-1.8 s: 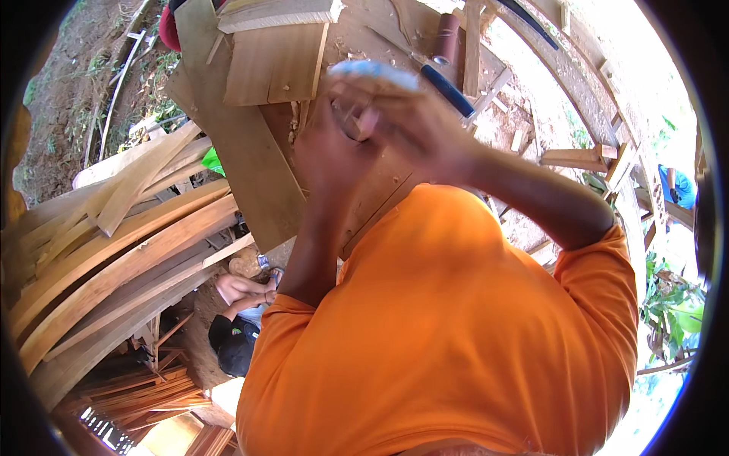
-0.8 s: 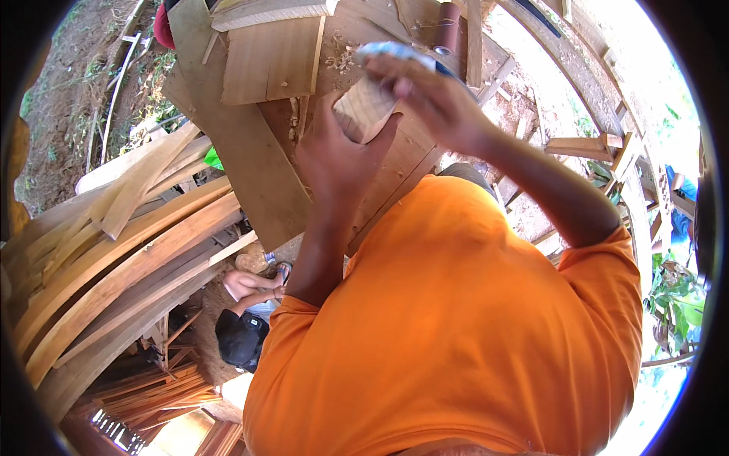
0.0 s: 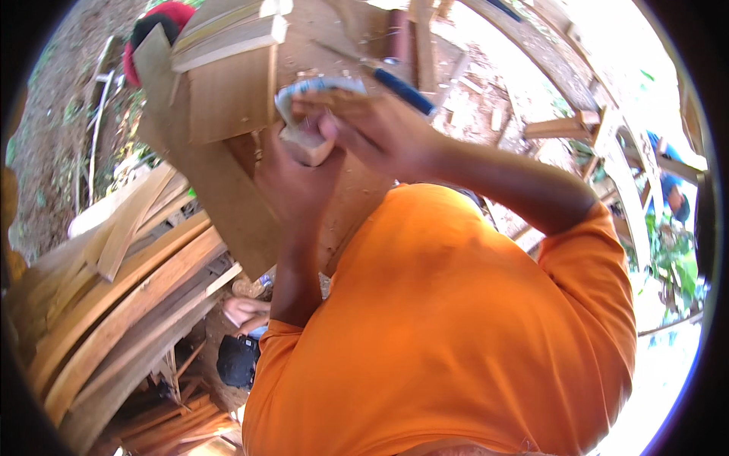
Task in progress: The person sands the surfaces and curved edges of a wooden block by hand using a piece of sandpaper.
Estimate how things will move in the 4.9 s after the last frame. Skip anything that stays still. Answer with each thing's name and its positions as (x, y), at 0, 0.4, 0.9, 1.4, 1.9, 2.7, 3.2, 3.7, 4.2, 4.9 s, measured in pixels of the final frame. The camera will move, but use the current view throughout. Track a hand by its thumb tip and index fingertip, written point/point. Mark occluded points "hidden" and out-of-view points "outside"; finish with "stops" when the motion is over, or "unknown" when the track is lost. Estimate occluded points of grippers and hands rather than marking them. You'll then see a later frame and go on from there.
pale wooden block with curved edges: (308, 144) (316, 124) (317, 126) (310, 142) (302, 139) (290, 134) (314, 140) (354, 164) (345, 155) (347, 147)
piece of maroon sandpaper with blue backing: (312, 91) (337, 65) (309, 72) (291, 97) (297, 100) (277, 103) (311, 79) (374, 114) (377, 82) (358, 87)
left hand: (350, 131)/(304, 116) (348, 124)/(307, 106) (345, 124)/(304, 111) (350, 139)/(305, 120) (335, 138)/(297, 125) (329, 121)/(292, 104) (347, 131)/(310, 109) (378, 178)/(337, 157) (376, 167)/(330, 164) (377, 153)/(329, 152)
right hand: (326, 128)/(300, 112) (331, 103)/(314, 91) (328, 88)/(316, 97) (315, 118)/(291, 111) (299, 150)/(275, 133) (303, 109)/(309, 119) (324, 104)/(318, 96) (378, 92)/(370, 95) (384, 90)/(370, 78) (366, 96)/(346, 78)

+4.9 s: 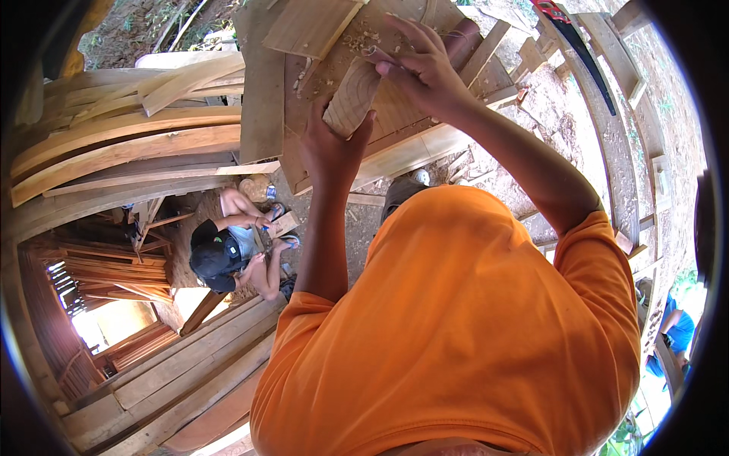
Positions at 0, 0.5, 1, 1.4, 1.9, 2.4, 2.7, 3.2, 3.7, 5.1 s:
pale wooden block with curved edges: (351, 98) (349, 95) (355, 91) (358, 92) (361, 88) (364, 86) (361, 88) (367, 88) (365, 88) (359, 98)
piece of maroon sandpaper with blue backing: (383, 58) (360, 61) (386, 52) (377, 54) (384, 49) (379, 49) (378, 52) (375, 54) (369, 53) (356, 76)
left hand: (372, 115)/(336, 95) (378, 101)/(342, 88) (376, 109)/(341, 90) (378, 106)/(340, 86) (377, 105)/(342, 90) (379, 103)/(345, 87) (378, 107)/(342, 89) (381, 106)/(347, 89) (383, 103)/(350, 91) (380, 97)/(349, 87)
right hand: (384, 67)/(378, 48) (365, 74)/(353, 59) (390, 60)/(379, 50) (374, 54)/(379, 46) (372, 52)/(384, 53) (362, 39)/(379, 51) (359, 49)/(381, 55) (358, 47)/(375, 44) (351, 46)/(381, 49) (341, 60)/(364, 58)

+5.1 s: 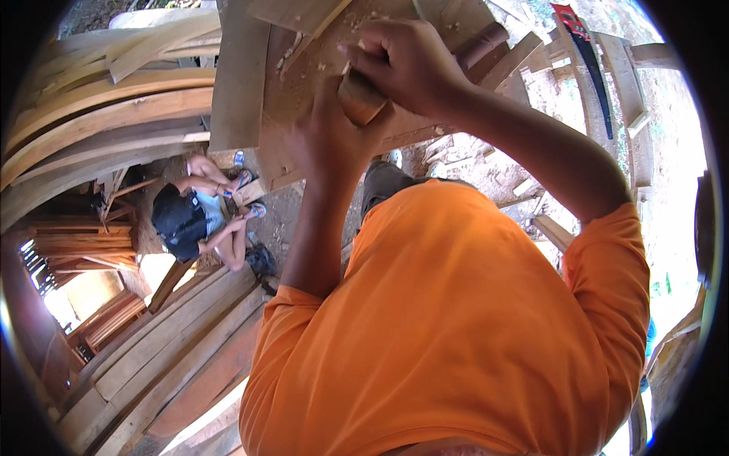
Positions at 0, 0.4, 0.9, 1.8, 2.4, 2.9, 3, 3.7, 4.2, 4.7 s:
pale wooden block with curved edges: (360, 98) (350, 107) (363, 78) (344, 104) (344, 76) (326, 93) (343, 74) (328, 102) (351, 70) (342, 82)
piece of maroon sandpaper with blue backing: (361, 71) (343, 98) (372, 43) (341, 94) (361, 44) (330, 88) (329, 88) (321, 89) (368, 37) (366, 57)
left hand: (385, 99)/(350, 83) (385, 99)/(345, 86) (386, 90)/(344, 85) (383, 99)/(344, 84) (371, 90)/(335, 78) (366, 89)/(323, 81) (370, 85)/(331, 80) (369, 97)/(328, 92) (369, 91)/(332, 79) (362, 101)/(332, 80)
right hand: (346, 48)/(374, 49) (331, 58)/(354, 54) (351, 29)/(371, 31) (341, 62)/(367, 57) (349, 35)/(362, 33) (340, 56)/(348, 55) (361, 32)/(368, 33) (322, 54)/(343, 49) (356, 25)/(374, 28) (365, 33)/(388, 41)

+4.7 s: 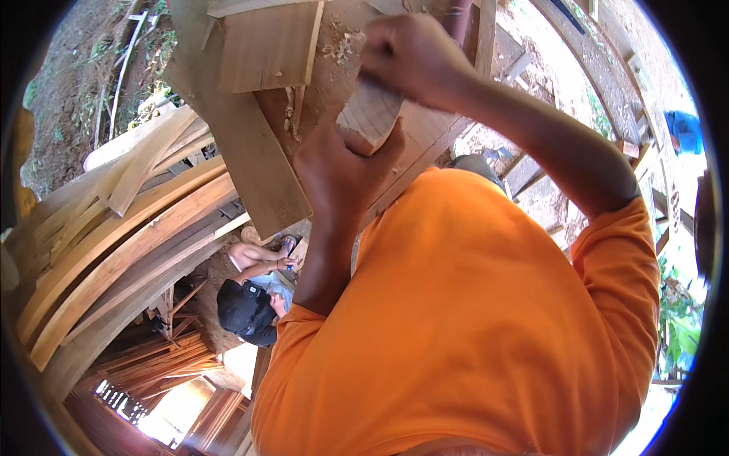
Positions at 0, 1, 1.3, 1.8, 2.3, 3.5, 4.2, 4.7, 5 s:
pale wooden block with curved edges: (369, 115) (369, 135) (377, 125) (351, 118) (406, 44) outside outside outside outside
piece of maroon sandpaper with blue backing: (377, 81) (366, 109) (375, 82) (558, 63) (569, 153) (597, 86) outside (539, 3) outside
left hand: (399, 125)/(358, 118) (401, 137)/(356, 115) (402, 137)/(364, 116) (382, 145)/(341, 115) (320, 62)/(374, 13) outside outside outside outside
right hand: (363, 57)/(388, 55) (353, 83)/(374, 81) (352, 76)/(370, 74) (574, 1)/(559, 13) (590, 132)/(569, 127) (593, 66)/(587, 69) outside (536, 8)/(539, 0) (530, 3)/(537, 3)

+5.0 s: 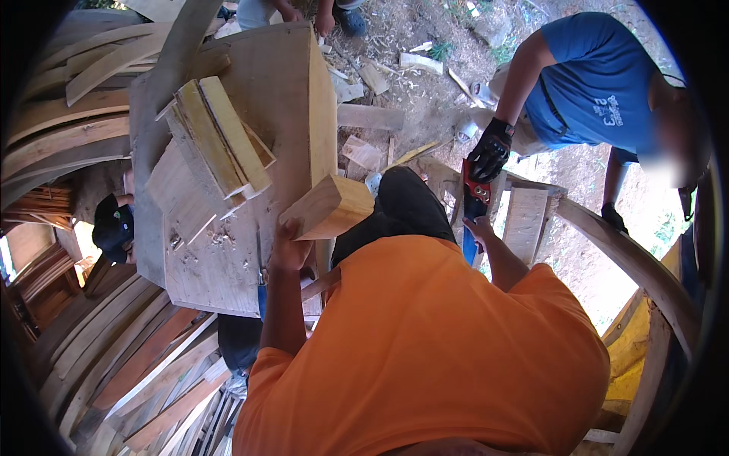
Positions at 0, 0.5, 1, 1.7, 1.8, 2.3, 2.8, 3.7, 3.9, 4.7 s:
pale wooden block with curved edges: (327, 209) (330, 195) (305, 243) (313, 240) (311, 238) (368, 87) outside outside outside outside
piece of maroon sandpaper with blue backing: (469, 186) (458, 104) (461, 28) (484, 21) (489, 20) (505, 16) (530, 44) (498, 58) (494, 57) (481, 53)
left hand: (288, 221)/(309, 197) (287, 211)/(312, 187) (259, 260)/(277, 231) (279, 264)/(290, 248) (281, 265)/(290, 249) (331, 92)/(339, 90) outside outside outside outside
right hand: (462, 219)/(473, 221) (432, 95)/(441, 100) (435, 23)/(443, 28) (477, 0)/(481, 6) outside (490, 8)/(492, 16) (514, 26)/(514, 34) (498, 48)/(495, 54) (476, 76)/(471, 83) (496, 56)/(488, 58)

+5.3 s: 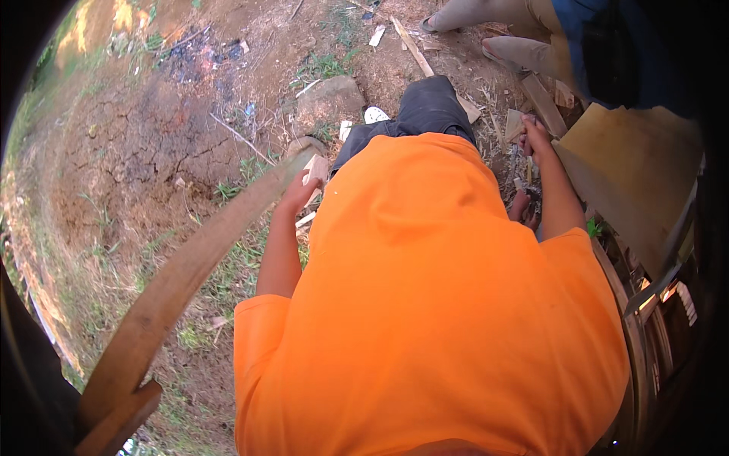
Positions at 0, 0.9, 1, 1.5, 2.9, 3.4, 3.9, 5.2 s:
pale wooden block with curved edges: (316, 173) (274, 72) (271, 77) (244, 47) (331, 8) (341, 6) hidden (370, 108)
piece of maroon sandpaper with blue backing: (525, 133) (501, 95) (490, 70) (379, 41) hidden hidden hidden hidden
left hand: (319, 181)/(306, 172) (278, 77)/(268, 76) (273, 74)/(268, 78) (235, 44)/(246, 50) (281, 103)/(289, 111) (276, 111)/(280, 120) (278, 117)/(281, 122) (286, 85)/(283, 80)
right hand: (521, 115)/(522, 123) (498, 80)/(496, 83) (483, 57)/(482, 60) (367, 34)/(375, 41) outside/(331, 7) outside outside (366, 93)/(371, 87)

